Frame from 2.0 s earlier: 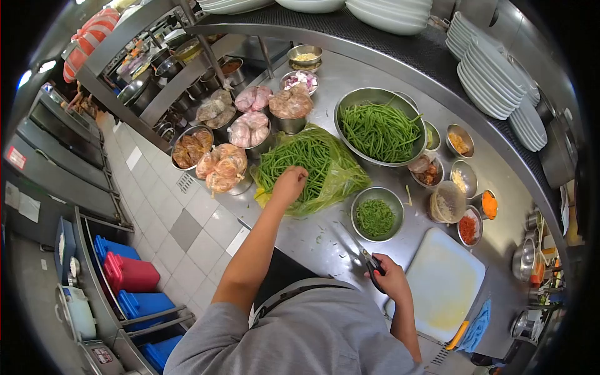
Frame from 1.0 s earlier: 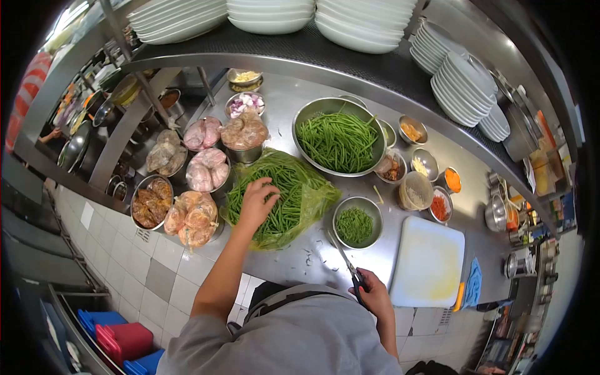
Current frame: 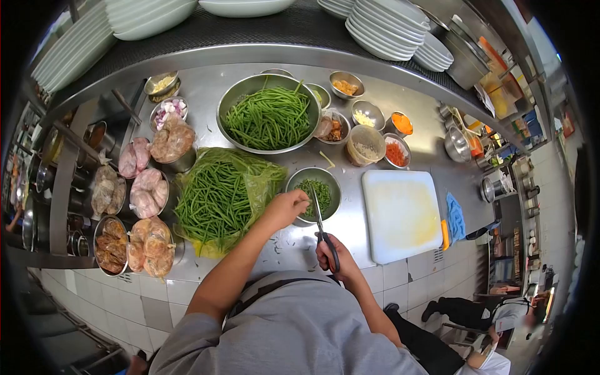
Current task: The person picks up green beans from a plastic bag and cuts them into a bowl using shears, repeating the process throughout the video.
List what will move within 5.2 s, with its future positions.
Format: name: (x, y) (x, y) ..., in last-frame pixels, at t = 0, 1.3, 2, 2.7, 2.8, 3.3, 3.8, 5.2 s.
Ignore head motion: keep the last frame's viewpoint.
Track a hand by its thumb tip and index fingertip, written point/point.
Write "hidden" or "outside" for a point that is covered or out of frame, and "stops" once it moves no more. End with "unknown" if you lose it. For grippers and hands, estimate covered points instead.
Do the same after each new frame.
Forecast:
small bunch of green beans: (307, 199) (236, 178) (228, 174) (292, 200) (285, 192) (293, 194) (292, 200) (208, 193)
left hand: (306, 204)/(305, 201) (242, 175)/(240, 174) (227, 175)/(228, 171) (298, 200)/(298, 196) (286, 188)/(288, 188) (282, 188)/(286, 186) (288, 192)/(292, 192) (209, 190)/(213, 190)
right hand: (319, 243)/(315, 235) (322, 242)/(314, 237) (317, 256)/(311, 239) (322, 242)/(317, 234) (324, 242)/(317, 235) (321, 243)/(309, 235) (319, 244)/(310, 237) (314, 257)/(310, 241)

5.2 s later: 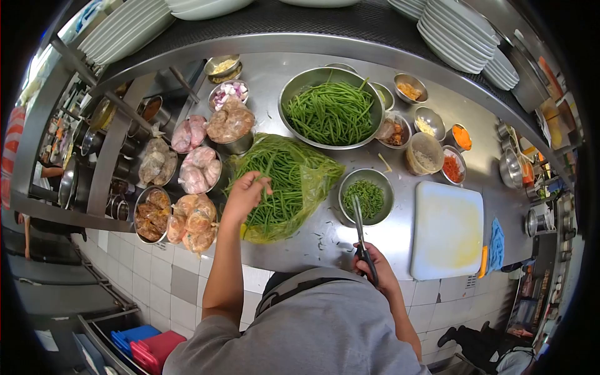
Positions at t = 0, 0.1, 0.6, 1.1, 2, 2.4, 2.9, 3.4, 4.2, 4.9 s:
black-handled kitchen shears: (362, 242) (355, 245) (359, 233) (378, 235) (373, 237) (380, 233) (381, 235) (377, 233) (381, 239) (375, 238)
small bunch of green beans: (262, 179) (280, 185) (325, 207) (353, 201) (344, 172) (359, 185) (362, 180) (361, 182) (308, 103) hidden
left hand: (263, 177)/(268, 177) (281, 182)/(284, 184) (326, 211)/(327, 210) (357, 205)/(354, 200) (350, 175)/(349, 173) (367, 190)/(363, 183) (369, 183)/(367, 179) (368, 182)/(368, 177) (312, 106)/(310, 94) (293, 174)/(291, 159)
right hand: (355, 262)/(355, 244) (352, 262)/(352, 242) (353, 249)/(355, 230) (367, 245)/(374, 233) (366, 257)/(378, 239) (382, 252)/(392, 235) (383, 253)/(391, 238) (382, 251)/(388, 234) (376, 255)/(389, 242) (371, 255)/(382, 239)

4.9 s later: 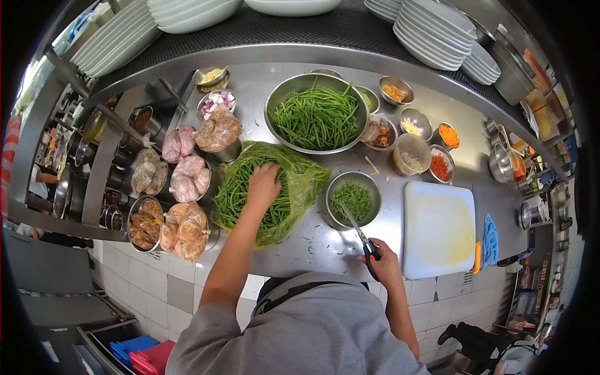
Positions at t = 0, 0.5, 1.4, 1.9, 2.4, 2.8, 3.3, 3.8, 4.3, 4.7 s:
black-handled kitchen shears: (364, 239) (362, 246) (364, 242) (359, 240) (359, 245) (358, 243) (360, 246) (355, 248) (358, 245) (356, 242)
small bunch of green beans: hidden hidden hidden hidden hidden hidden (315, 171) (256, 154) (245, 151) (334, 202)
left hand: (280, 179)/(278, 165) (283, 195)/(280, 167) (261, 176)/(265, 159) (251, 220)/(260, 192) (237, 178)/(240, 174) (251, 192)/(262, 185) (314, 178)/(318, 168) (259, 156)/(266, 149) (247, 154)/(250, 149) (334, 201)/(336, 200)
right hand: (360, 256)/(371, 240) (367, 261)/(368, 245) (364, 259)/(372, 245) (357, 257)/(365, 242) (357, 261)/(365, 245) (361, 261)/(364, 245) (353, 268)/(361, 243) (348, 266)/(352, 246) (352, 264)/(356, 244) (348, 261)/(355, 237)

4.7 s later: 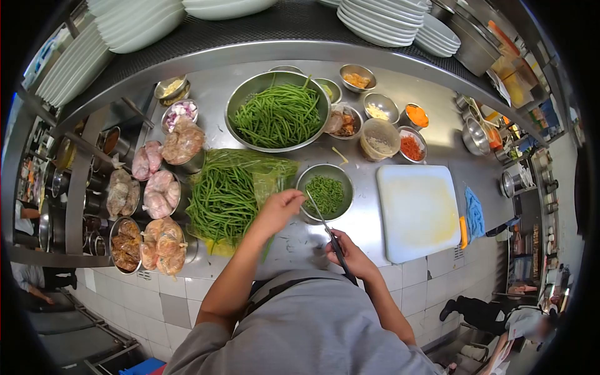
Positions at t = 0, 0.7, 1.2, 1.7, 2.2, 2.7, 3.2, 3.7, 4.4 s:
small bunch of green beans: (302, 198) (306, 196) (295, 184) (280, 184) (289, 198) (297, 211) (309, 210) (295, 203) (295, 199)
long curved green bean: hidden (276, 250) (276, 250) (276, 250) (279, 242) (283, 234) (295, 233) (302, 219) (301, 203)
left hand: (301, 196)/(305, 195) (307, 196)/(309, 192) (285, 177)/(282, 175) (278, 177)/(275, 174) (280, 248)/(273, 238) (293, 215)/(297, 213) (307, 211)/(311, 211) (304, 204)/(307, 201) (290, 194)/(288, 190)
right hand: (326, 255)/(330, 230) (332, 243)/(332, 235) (333, 246)/(325, 238) (337, 239)/(331, 237) (336, 239)/(330, 236) (336, 250)/(329, 235) (340, 249)/(330, 235) (337, 242)/(333, 235) (332, 243)/(325, 236)

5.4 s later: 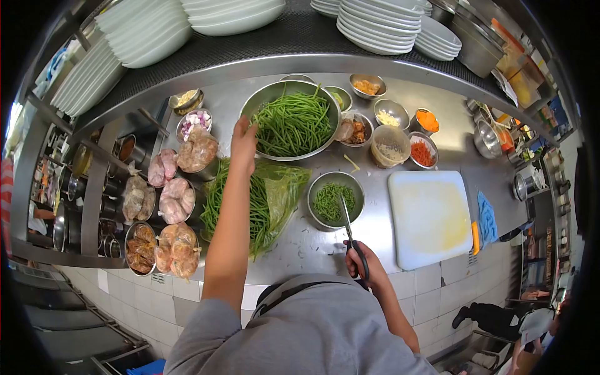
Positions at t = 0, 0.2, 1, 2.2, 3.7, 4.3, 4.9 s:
black-handled kitchen shears: (350, 237) (350, 239) (342, 241) (328, 245) (341, 238) stops
small bunch of green beans: hidden hidden hidden (260, 200) (308, 204) (317, 212) (260, 208)
left hand: (253, 120)/(251, 116) (247, 172)/(248, 167) (225, 197)/(222, 191) (261, 196)/(267, 199) (305, 200)/(305, 198) (314, 208)/(312, 206) (262, 208)/(262, 200)
right hand: (349, 247)/(344, 244) (350, 249)/(344, 247) (340, 253)/(338, 247) (332, 265)/(327, 248) (342, 251)/(336, 241) stops

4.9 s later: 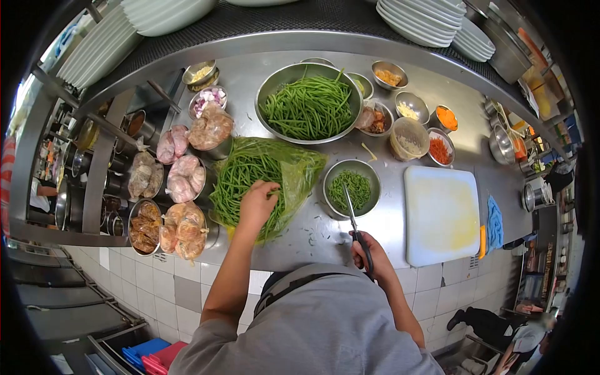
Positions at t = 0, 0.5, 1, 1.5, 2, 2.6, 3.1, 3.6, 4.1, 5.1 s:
black-handled kitchen shears: (354, 228) (356, 231) (353, 230) (355, 228) (357, 227) (355, 229) (356, 227) (355, 229) (353, 232) (344, 235)
small bunch of green beans: (275, 191) (263, 181) (251, 169) (331, 192) (329, 203) (325, 192) (316, 186) (272, 181) (249, 173) (275, 175)
left hand: (277, 191)/(277, 183) (287, 193)/(285, 188) (254, 170)/(256, 169) (330, 192)/(332, 190) (336, 206)/(337, 202) (331, 188)/(329, 186) (317, 181)/(322, 189) (276, 177)/(274, 174) (258, 174)/(255, 167) (282, 176)/(274, 170)
right hand: (352, 240)/(350, 234) (354, 243)/(352, 236) (352, 248)/(348, 234) (357, 246)/(348, 231) (356, 242)/(351, 232) (356, 243)/(349, 234) (354, 239)/(350, 234) (354, 242)/(349, 235) (353, 246)/(350, 239) (343, 254)/(341, 238)

